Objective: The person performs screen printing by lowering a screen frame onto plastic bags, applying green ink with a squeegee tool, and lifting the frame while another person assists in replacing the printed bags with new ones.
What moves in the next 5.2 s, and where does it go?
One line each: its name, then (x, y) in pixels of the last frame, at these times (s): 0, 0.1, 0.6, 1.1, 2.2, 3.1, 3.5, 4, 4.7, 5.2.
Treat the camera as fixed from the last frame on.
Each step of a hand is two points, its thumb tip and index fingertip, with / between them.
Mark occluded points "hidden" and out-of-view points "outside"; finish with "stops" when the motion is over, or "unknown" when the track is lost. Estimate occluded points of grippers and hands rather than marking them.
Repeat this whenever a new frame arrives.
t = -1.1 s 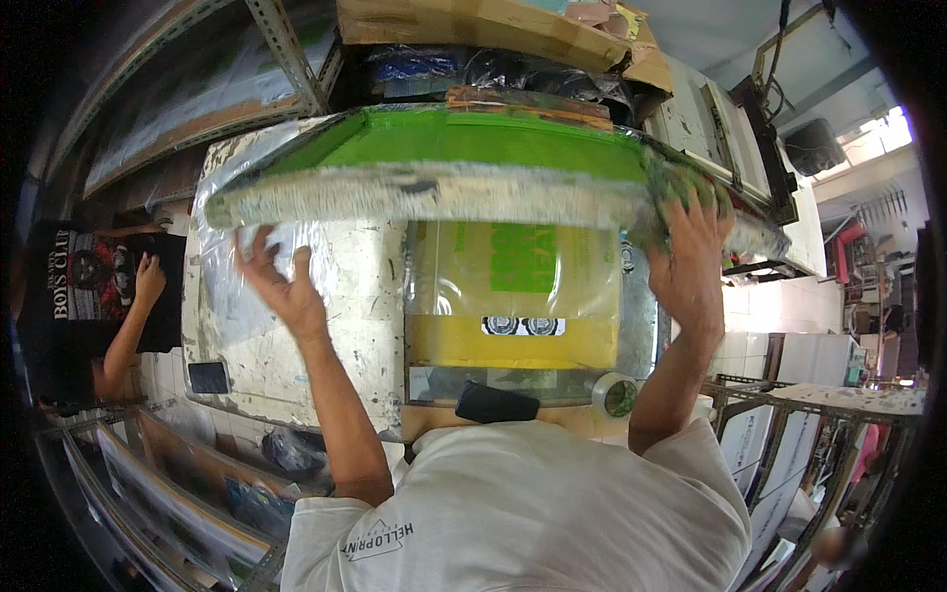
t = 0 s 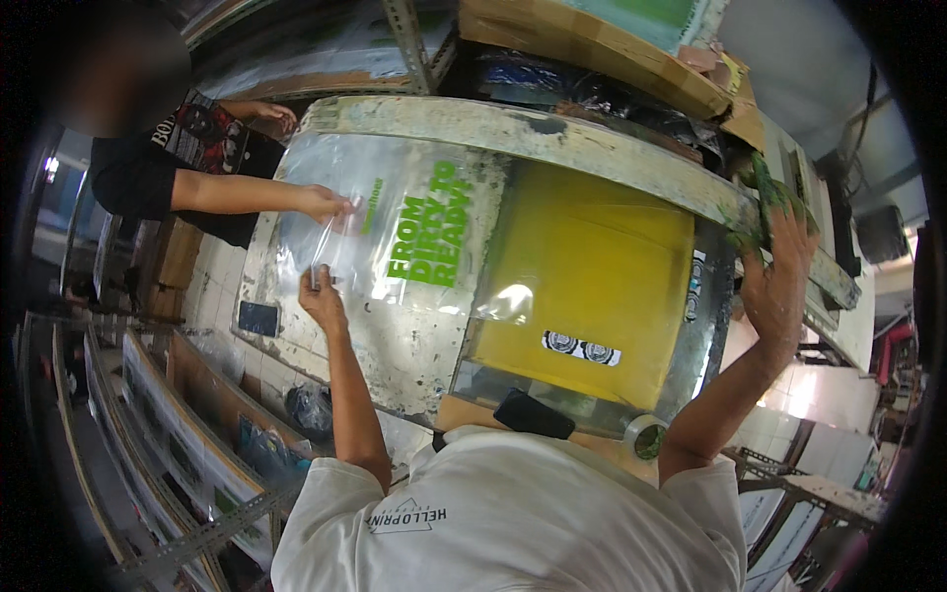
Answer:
screen printing frame with green mesh: (577, 148) (571, 149) (573, 145) (575, 151) (596, 166) (584, 212) (565, 242) stops
wooden squeegee: (629, 129) (629, 129) (629, 129) (629, 129) (629, 129) (629, 129) (629, 129) (611, 149) (594, 337) (601, 295)
clear plastic bag: (392, 234) (369, 221) (369, 221) (369, 221) hidden hidden hidden hidden hidden hidden
clear plastic bag: hidden hidden (342, 210) (451, 245) (589, 269) (585, 313) hidden hidden hidden hidden
left hand: (324, 267)/(320, 266) (295, 278)/(270, 289) (372, 267)/(369, 267) (482, 283)/(475, 252) (604, 326)/(621, 292) (445, 272)/(412, 241) (426, 330)/(373, 307) (436, 331)/(381, 308) stops
right hand: (753, 241)/(768, 199) (752, 244)/(765, 200) (753, 246)/(769, 199) (751, 248)/(765, 198) (736, 241)/(758, 191) (689, 336)/(708, 293) (630, 292)/(643, 247) (630, 163)/(620, 138) (619, 355)/(615, 337) (609, 327)/(609, 286)

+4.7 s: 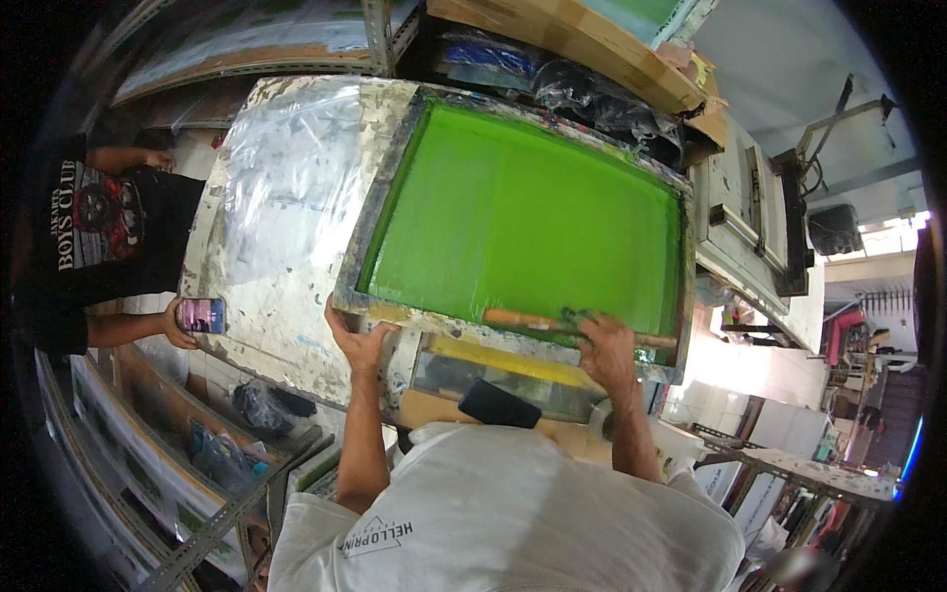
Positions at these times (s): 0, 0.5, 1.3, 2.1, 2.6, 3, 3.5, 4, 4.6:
screen printing frame with green mesh: (525, 229) (525, 229) (525, 229) (576, 156) (577, 143) (543, 136) (538, 129) (549, 128) (573, 154)
wooden squeegee: (577, 329) (569, 283) (589, 147) (601, 122) stops
clear plastic bag: hidden hidden hidden (549, 255) (539, 246) (325, 226) (185, 155) (185, 155) hidden
clear plastic bag: (290, 185) (290, 185) (290, 185) (290, 185) (290, 185) (290, 185) (290, 185) (290, 190) (441, 230)
left hand: (397, 321)/(335, 290) (390, 322)/(335, 294) (381, 324)/(333, 299) (434, 279)/(412, 258) (419, 250)/(417, 253) (257, 266)/(255, 267) (333, 260)/(316, 246) (340, 221)/(336, 219) (518, 285)/(527, 246)
right hand: (585, 342)/(582, 324) (569, 313)/(569, 271) (583, 160)/(585, 119) (714, 252)/(731, 201) (720, 238)/(737, 188) (721, 245)/(740, 200) (725, 248)/(743, 206) (722, 248)/(737, 205) (715, 247)/(733, 201)

